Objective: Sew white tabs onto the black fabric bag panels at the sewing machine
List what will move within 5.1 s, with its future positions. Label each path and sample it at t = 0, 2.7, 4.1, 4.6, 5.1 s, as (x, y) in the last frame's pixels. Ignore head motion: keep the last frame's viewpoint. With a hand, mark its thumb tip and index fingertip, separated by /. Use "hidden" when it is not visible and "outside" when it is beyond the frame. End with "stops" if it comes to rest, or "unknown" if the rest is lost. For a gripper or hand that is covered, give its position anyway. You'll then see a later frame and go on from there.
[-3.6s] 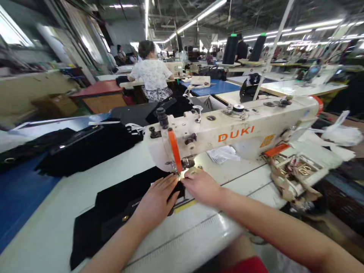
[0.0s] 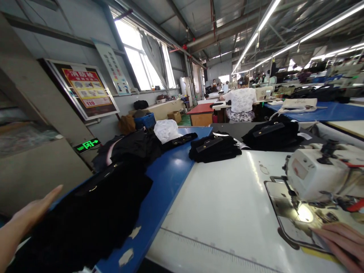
black fabric bag panel: hidden (128, 186) (252, 208) (255, 206) (262, 214)

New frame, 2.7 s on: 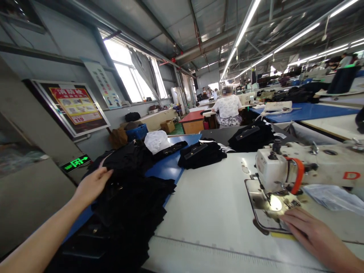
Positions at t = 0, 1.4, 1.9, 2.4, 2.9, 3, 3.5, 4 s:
black fabric bag panel: (118, 199) (229, 205) (231, 203) (234, 208) (234, 208) (237, 206) (232, 208) (233, 209)
white fabric tab: hidden hidden hidden (288, 224) (262, 214) (268, 213) (267, 206) (268, 207)
left hand: (111, 166)/(109, 174) (258, 233)/(261, 216) (261, 241)/(263, 215) (301, 225)/(292, 226) (260, 215)/(257, 202) (266, 220)/(273, 214) (267, 209)/(269, 210) (267, 211)/(271, 213)
right hand: (287, 225)/(278, 218) (345, 197)/(339, 198) (350, 198)/(347, 202) (303, 231)/(297, 232) (269, 211)/(270, 214) (265, 208)/(268, 211) (285, 222)/(275, 217) (286, 234)/(277, 228)

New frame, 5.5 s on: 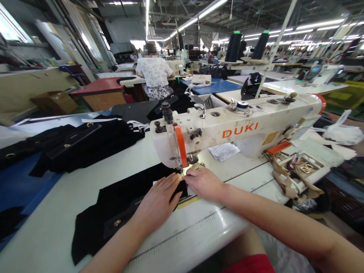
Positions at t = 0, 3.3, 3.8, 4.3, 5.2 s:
black fabric bag panel: (124, 209) (78, 139) stops
left hand: (181, 192)/(181, 179) outside unknown
right hand: (187, 182)/(187, 182) (190, 194)/(185, 197) stops

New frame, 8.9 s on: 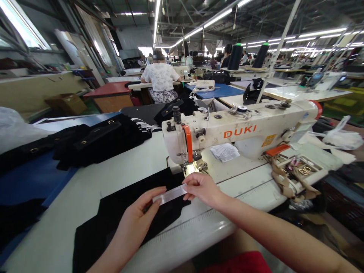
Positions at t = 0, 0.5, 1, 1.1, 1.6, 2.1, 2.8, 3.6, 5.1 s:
black fabric bag panel: (128, 216) (130, 217) (132, 215) (132, 215) (132, 214) (133, 213) (139, 197) (140, 191) (83, 137)
white fabric tab: (170, 195) (178, 185) (181, 185) (182, 185) (181, 185) (176, 186) (177, 173) hidden hidden
left hand: (164, 199)/(167, 191) (177, 190)/(181, 187) (178, 190)/(184, 188) (178, 190)/(183, 188) (177, 191)/(183, 188) (182, 200)/(187, 187) (183, 185)/(188, 175) (183, 181)/(184, 171) (117, 144)/(113, 136)
right hand: (178, 188)/(182, 185) (187, 182)/(185, 181) (191, 201)/(186, 199) (191, 200)/(186, 199) (191, 192)/(188, 193) (190, 190)/(189, 190) (191, 178)/(190, 178) (190, 177)/(191, 179) (194, 183)/(190, 188)

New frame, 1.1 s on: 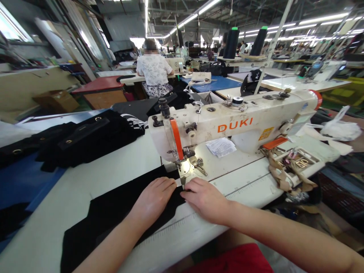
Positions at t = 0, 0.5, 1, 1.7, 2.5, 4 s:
black fabric bag panel: (121, 218) (120, 217) (122, 216) (129, 198) (130, 192) (61, 136)
white fabric tab: (175, 183) (175, 183) (170, 184) (171, 171) hidden hidden
left hand: (171, 189)/(177, 186) (170, 190)/(177, 186) (175, 199)/(181, 185) (177, 183)/(182, 172) (177, 178)/(178, 168) (102, 143)/(98, 134)
right hand: (185, 199)/(180, 197) (185, 190)/(182, 191) (184, 188)/(184, 187) (185, 175)/(184, 175) (185, 175)/(186, 176) (188, 180)/(184, 185)

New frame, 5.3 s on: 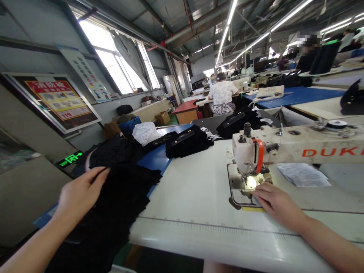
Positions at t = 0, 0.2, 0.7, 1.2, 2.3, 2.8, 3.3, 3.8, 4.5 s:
black fabric bag panel: (111, 201) (116, 195) (198, 205) (204, 190) (206, 193) (206, 193) (206, 194) (205, 192) (205, 191)
white fabric tab: hidden hidden hidden hidden (268, 202) (234, 204) (236, 194) (239, 187) (239, 187)
left hand: (109, 172)/(110, 171) (157, 174)/(158, 165) (223, 213)/(225, 198) (229, 204)/(230, 187) (254, 209)/(250, 197) (236, 201)/(236, 202) (240, 200)/(245, 199) (238, 190)/(241, 192) (239, 190)/(242, 191)
right hand: (256, 196)/(251, 198) (257, 194)/(250, 196) (257, 192)/(253, 195) (305, 179)/(298, 176) (279, 197)/(278, 201) (248, 202)/(247, 200) (240, 191)/(241, 195) (250, 205)/(247, 203) (251, 203)/(247, 201)

